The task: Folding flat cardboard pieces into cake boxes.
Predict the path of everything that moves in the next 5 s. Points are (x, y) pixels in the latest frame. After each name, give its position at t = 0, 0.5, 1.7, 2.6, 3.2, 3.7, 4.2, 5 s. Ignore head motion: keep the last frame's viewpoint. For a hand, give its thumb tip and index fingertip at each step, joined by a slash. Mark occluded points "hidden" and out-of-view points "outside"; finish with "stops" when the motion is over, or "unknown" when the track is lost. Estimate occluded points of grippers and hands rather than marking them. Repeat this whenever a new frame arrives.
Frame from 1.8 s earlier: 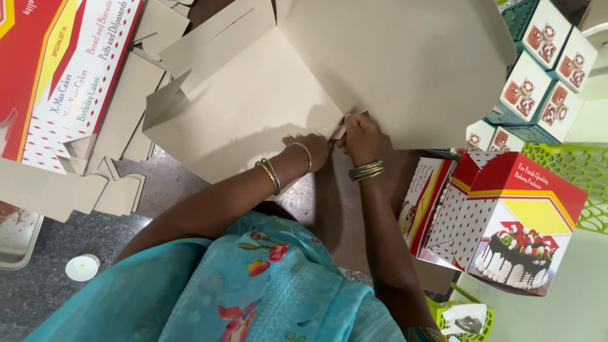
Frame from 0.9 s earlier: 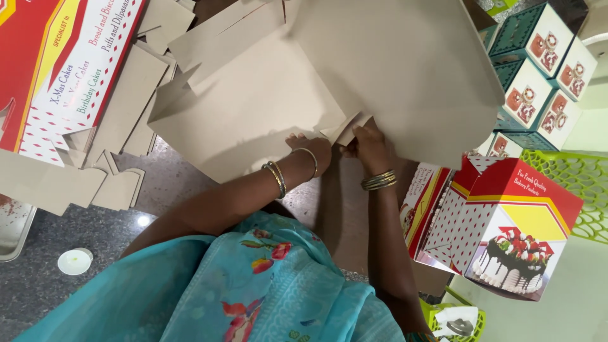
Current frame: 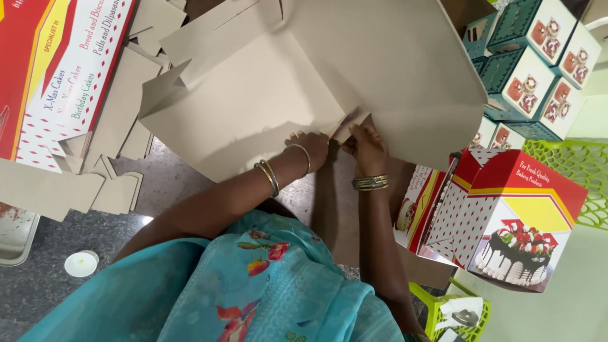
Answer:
red and white cardboard cake box with plain interior: (313, 78) (313, 78) (298, 86) (304, 86) (317, 87) (318, 88) (319, 86) (322, 84)
left hand: (323, 147)/(319, 138) (316, 151)/(327, 130) (322, 126)/(320, 129) (327, 132)/(327, 135) (333, 137)/(326, 147) (330, 135)/(325, 150) (330, 146)/(337, 133) (337, 143)/(334, 151)
right hand: (353, 125)/(352, 129) (346, 131)/(341, 137) (339, 131)/(339, 142) (343, 136)/(340, 148) (345, 139)/(344, 136) (335, 135)/(334, 147) (352, 139)/(359, 130) (352, 134)/(357, 133)

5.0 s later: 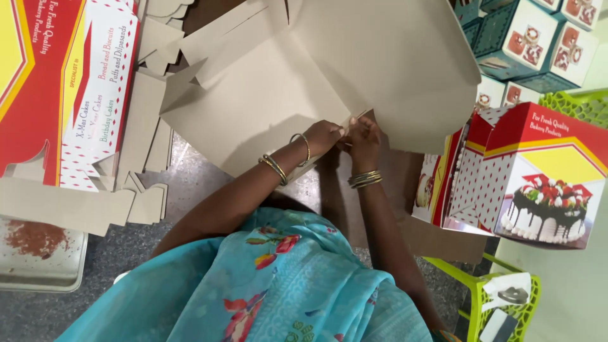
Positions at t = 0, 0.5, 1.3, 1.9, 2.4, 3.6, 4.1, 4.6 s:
red and white cardboard cake box with plain interior: (318, 76) (319, 80) (346, 68) (366, 73) (366, 93) (351, 113) (345, 105) (344, 97)
left hand: (343, 132)/(342, 140) (237, 87)/(247, 81) (222, 55)/(228, 73) (305, 162)/(297, 143) (234, 98)/(253, 79) (326, 149)/(315, 153) (322, 149)/(312, 144) (319, 150)/(314, 150)
right hand: (355, 120)/(360, 118) (354, 140)/(359, 139) (345, 144)/(346, 129) (287, 125)/(302, 102) (325, 140)/(320, 117) (358, 207)/(366, 198) (354, 185)/(356, 183) (345, 173)/(343, 165)

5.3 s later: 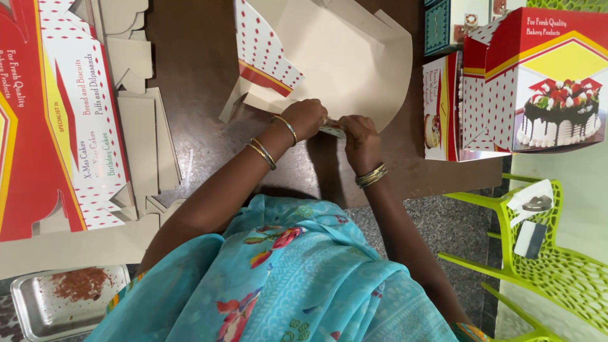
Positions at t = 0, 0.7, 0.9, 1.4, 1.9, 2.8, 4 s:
red and white cardboard cake box with plain interior: (323, 59) (320, 56) (320, 54) (301, 46) (308, 32) (313, 57) (318, 62)
left hand: (324, 121)/(320, 123) (325, 116)/(324, 118) (320, 121)/(314, 119) (264, 103)/(238, 62) (245, 120)/(242, 109) (240, 83)/(245, 88) (236, 63)/(242, 79)
right hand: (349, 125)/(342, 120) (339, 123)/(335, 119) (341, 132)/(334, 126) (343, 124)/(333, 117) (339, 112)/(343, 101) (279, 108)/(285, 111) (276, 105)/(286, 115)

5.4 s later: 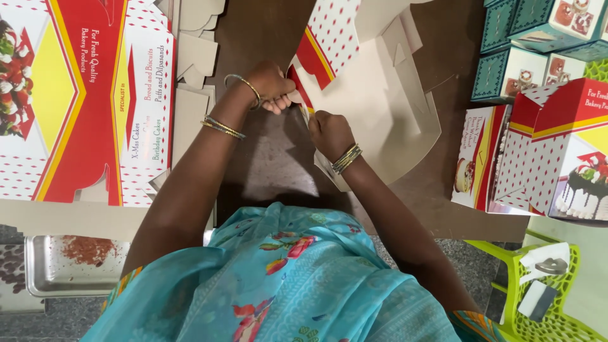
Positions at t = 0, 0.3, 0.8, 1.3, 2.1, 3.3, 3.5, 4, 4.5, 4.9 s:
red and white cardboard cake box with plain interior: (369, 85) (370, 84) (378, 82) (385, 73) (387, 73) (385, 70) (383, 74) (386, 73) (391, 82) (385, 88)
left hand: (290, 88)/(287, 98) (300, 93)/(296, 100) (310, 74)/(305, 94) (313, 101)/(302, 102) (303, 106)/(301, 110) (311, 89)/(307, 72) (309, 78)/(306, 67) (322, 84)/(312, 69) (308, 79)/(309, 83) (313, 93)/(309, 73)
right hand: (311, 116)/(317, 126) (304, 119)/(311, 127) (305, 114)/(314, 97) (320, 88)/(312, 93) (309, 99)/(306, 99) (311, 100)/(301, 84) (310, 98)/(300, 83) (316, 94)/(310, 83) (316, 78)/(304, 77) (318, 79)/(313, 75)

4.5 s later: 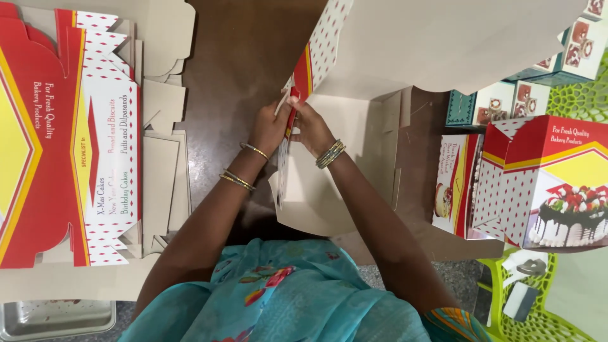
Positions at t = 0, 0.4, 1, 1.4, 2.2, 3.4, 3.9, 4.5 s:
red and white cardboard cake box with plain interior: (371, 100) (366, 106) (364, 116) (358, 107) (350, 114) (355, 132) (372, 147) (386, 157)
left hand: (288, 101)/(290, 104) (294, 115)/(289, 94) (295, 119)/(284, 85) (293, 111)/(286, 98) (281, 193)/(280, 181) (281, 187)/(278, 172) (279, 185)/(282, 172) (290, 188)/(291, 171)
right hand: (296, 100)/(285, 97) (299, 99)/(294, 94) (305, 102)/(290, 96) (292, 112)/(284, 109) (290, 179)/(278, 166) (276, 195)/(279, 201) (279, 197)/(281, 198) (283, 196)/(279, 179)

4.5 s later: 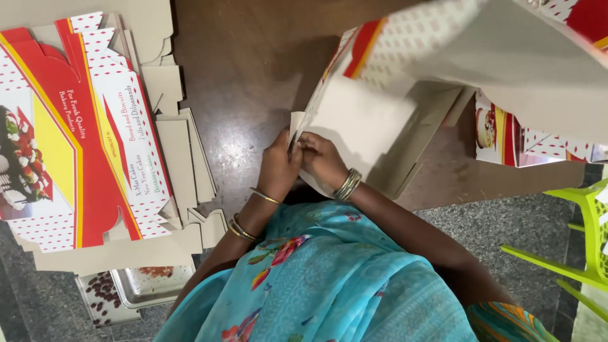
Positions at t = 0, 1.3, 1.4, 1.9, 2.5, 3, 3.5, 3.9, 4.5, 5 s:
red and white cardboard cake box with plain interior: (404, 85) (405, 81) (404, 84) (401, 84) (394, 86) (383, 80) (378, 76) (371, 73) (327, 56) (306, 53)
left hand: (298, 143)/(296, 125) (296, 135)/(295, 126) (296, 135)/(294, 128) (299, 137)/(298, 134) (294, 132)/(286, 112) (281, 146)/(278, 131) (286, 137)/(292, 117) (273, 140)/(278, 119) (257, 137)/(238, 115) (372, 104)/(364, 56)
right hand: (299, 154)/(292, 138) (302, 112)/(306, 111) (303, 111)/(307, 111) (303, 113)/(309, 114) (300, 115)/(307, 114) (301, 121)/(298, 96) (300, 94)/(300, 86) (295, 91)/(303, 83) (490, 45)/(504, 32) outside

